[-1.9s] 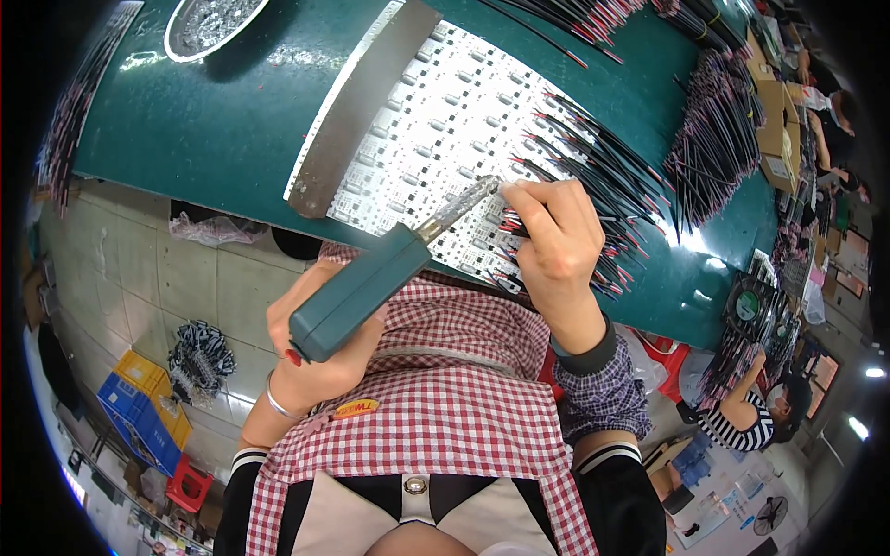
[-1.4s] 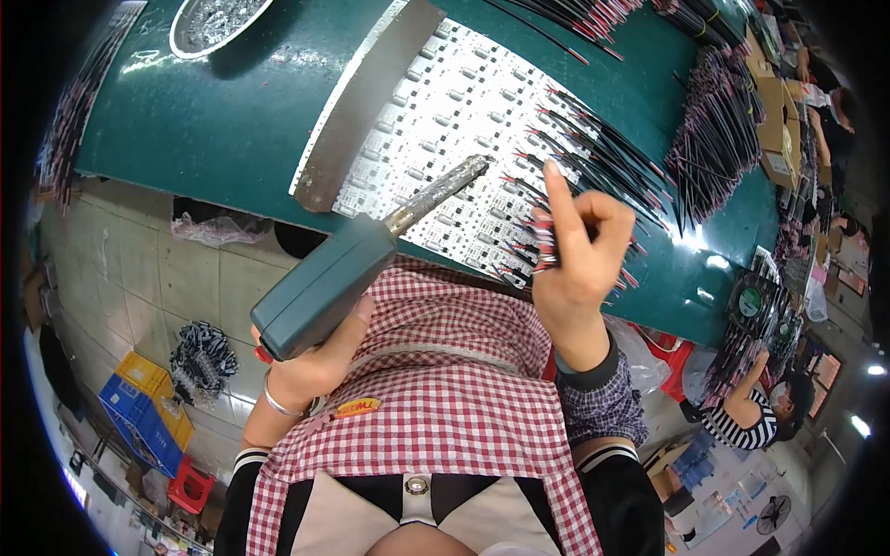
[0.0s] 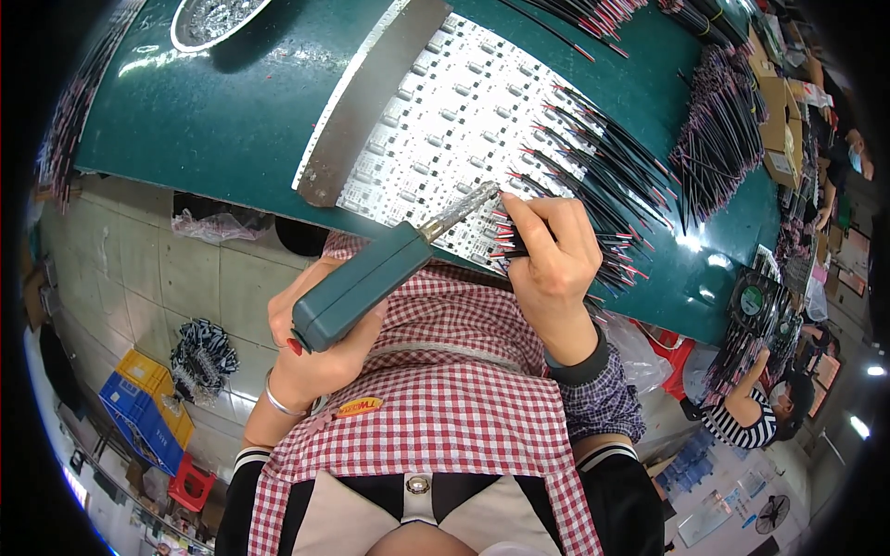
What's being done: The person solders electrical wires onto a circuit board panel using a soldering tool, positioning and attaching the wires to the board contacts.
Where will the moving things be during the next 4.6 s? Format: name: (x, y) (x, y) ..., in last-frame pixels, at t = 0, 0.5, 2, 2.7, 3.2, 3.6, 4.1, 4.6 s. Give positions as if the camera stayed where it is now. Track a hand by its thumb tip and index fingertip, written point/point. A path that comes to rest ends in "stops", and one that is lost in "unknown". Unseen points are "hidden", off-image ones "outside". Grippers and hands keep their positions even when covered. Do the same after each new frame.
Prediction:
green soldering gun: (380, 271) (375, 273) (379, 271) (369, 275) (381, 275) (351, 279) stops
left hand: (373, 306)/(371, 288) (369, 309)/(367, 290) (374, 307)/(372, 285) (369, 310)/(364, 285) (374, 308)/(372, 287) (363, 313)/(357, 290) stops

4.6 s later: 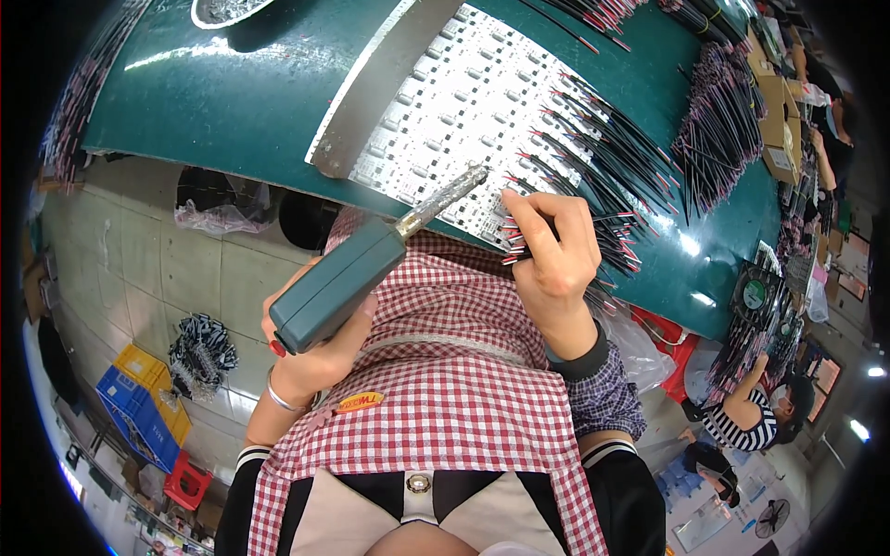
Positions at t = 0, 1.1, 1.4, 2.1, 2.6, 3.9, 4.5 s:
green soldering gun: (357, 267) (379, 272) (370, 274) (367, 278) (375, 283) (365, 277) (339, 280)
left hand: (365, 306)/(360, 283) (373, 305)/(371, 283) (368, 307)/(365, 286) (366, 315)/(360, 291) (370, 319)/(368, 299) (374, 311)/(369, 290) (363, 312)/(354, 293)

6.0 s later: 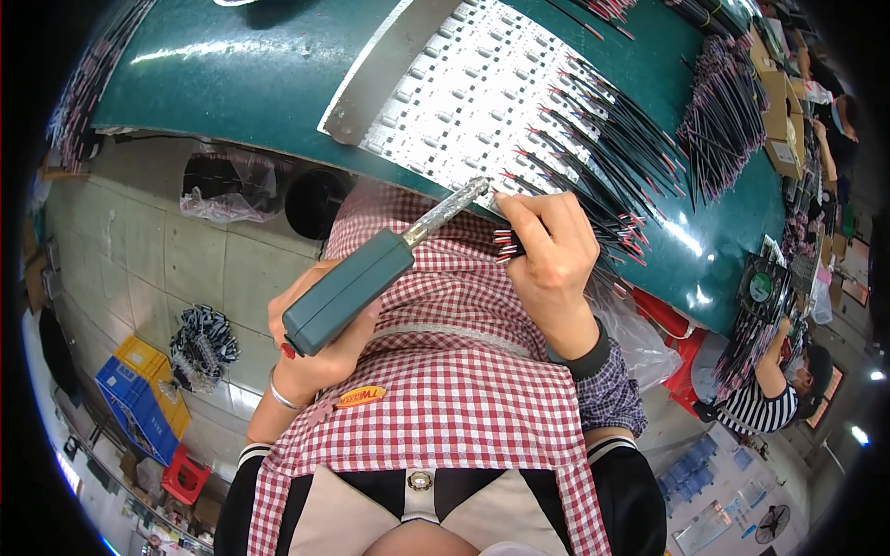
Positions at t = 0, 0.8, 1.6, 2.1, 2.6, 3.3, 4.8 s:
green soldering gun: (367, 277) (360, 282) (316, 270) (316, 254) (356, 291) (337, 281) (291, 222)
bunch of black wires with red and white tips: (512, 245) (516, 244) (521, 240) (679, 183) (530, 252) (525, 247) hidden
left hand: (368, 311)/(363, 285) (364, 315)/(357, 293) (352, 311)/(330, 268) (349, 292)/(330, 255) (364, 322)/(358, 295) (361, 316)/(352, 291) (341, 267)/(308, 208)
right hand: (527, 229)/(506, 197) (527, 226)/(508, 202) (530, 223)/(508, 199) (669, 151)/(650, 95) (527, 230)/(506, 204) (521, 224)/(510, 199) (694, 156)/(711, 135)

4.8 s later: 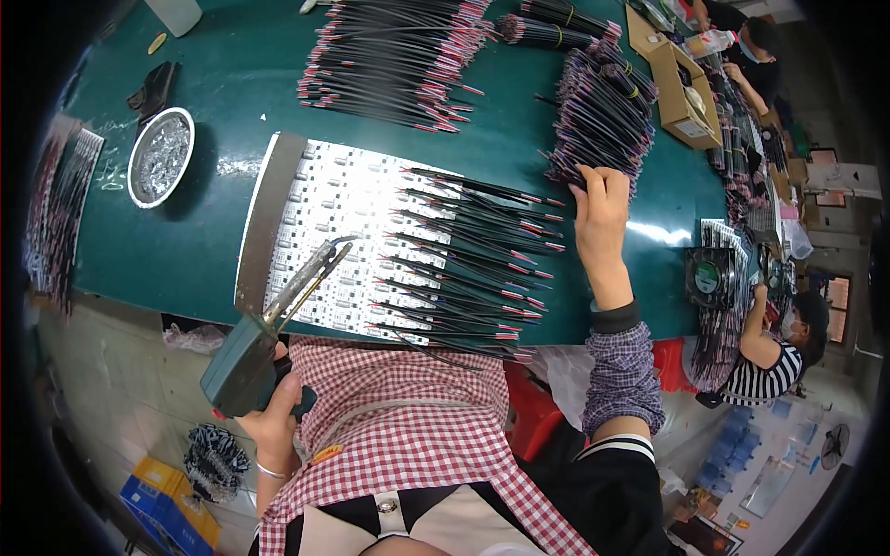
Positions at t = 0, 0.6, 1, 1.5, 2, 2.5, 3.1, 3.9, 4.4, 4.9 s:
green soldering gun: (250, 350) (242, 344) (215, 345) (265, 283) (311, 277) (322, 279) (312, 284) (317, 288) (297, 297) (312, 286)
bunch of black wires with purple and red tips: (591, 170) (560, 159) (513, 174) (449, 197) (429, 219) (424, 219) (424, 220) (422, 225) (442, 229) (429, 238)
left hand: (292, 377)/(260, 339) (289, 374)/(253, 332) (269, 369)/(228, 326) (297, 328)/(264, 277) (317, 307)/(306, 287) (324, 309)/(314, 296) (315, 311)/(308, 298) (320, 319)/(309, 304) (311, 330)/(300, 308) (317, 317)/(306, 301)
right hand: (578, 187)/(583, 161) (573, 153)/(569, 139) (507, 158)/(508, 149) (445, 204)/(425, 176) (451, 223)/(411, 188) (433, 213)/(415, 192) (432, 213)/(415, 192) (429, 218)/(416, 196) (463, 229)/(410, 178) (452, 227)/(407, 193)

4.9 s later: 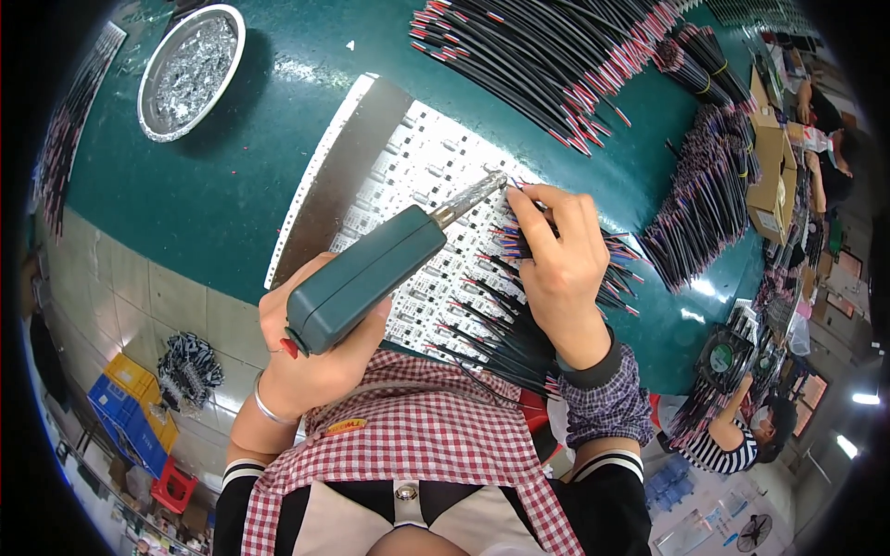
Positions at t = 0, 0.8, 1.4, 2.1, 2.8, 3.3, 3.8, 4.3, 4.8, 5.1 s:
green soldering gun: (381, 267) (322, 248) (366, 266) (397, 265) (375, 280) (386, 285) (370, 283) (386, 289) (358, 287) (359, 287)
bunch of black wires with purple and red tips: (519, 243) (515, 242) (524, 249) (513, 237) (517, 252) (513, 252) (514, 252) (511, 253) (519, 257) (519, 268)
left hand: (378, 303)/(371, 284) (359, 308)/(341, 254) (384, 313)/(372, 285) (396, 305)/(387, 284) (384, 326)/(374, 301) (383, 326)/(372, 308) (375, 328)/(371, 304) (379, 327)/(372, 314) (373, 333)/(368, 323) (372, 334)/(373, 322)
right hand: (541, 237)/(515, 190) (527, 226)/(520, 189) (538, 236)/(526, 193) (528, 223)/(519, 187) (533, 246)/(516, 200) (531, 248)/(510, 202) (525, 241)/(514, 202) (520, 239)/(513, 206) (524, 249)/(502, 203) (523, 252)/(506, 213)

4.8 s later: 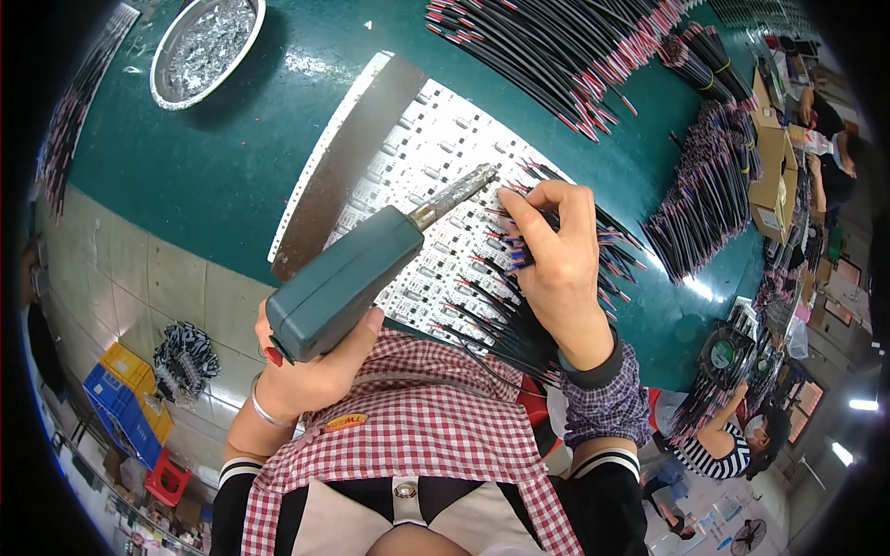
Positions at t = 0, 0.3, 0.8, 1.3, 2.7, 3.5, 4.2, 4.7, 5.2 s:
green soldering gun: (360, 271) (361, 272) (376, 286) (373, 292) (344, 289) (371, 305) (368, 309) (357, 310) (368, 301)
bunch of black wires with purple and red tips: (524, 245) (524, 256) (518, 261) (515, 261) (531, 278) (498, 272) stops
left hand: (375, 320)/(370, 308) (374, 320)/(375, 308) (375, 326)/(372, 305) (369, 329)/(368, 316) (361, 333)/(367, 325) (365, 341)/(364, 319) (361, 343)/(362, 326) (357, 347)/(355, 331) (363, 336)/(363, 317)
right hand: (529, 238)/(509, 189) (528, 240)/(512, 199) (527, 252)/(506, 204) (526, 249)/(503, 203) (516, 250)/(513, 220) (510, 261)/(497, 224) (514, 263)/(497, 225) (502, 257)/(494, 224) (518, 265)/(492, 222)

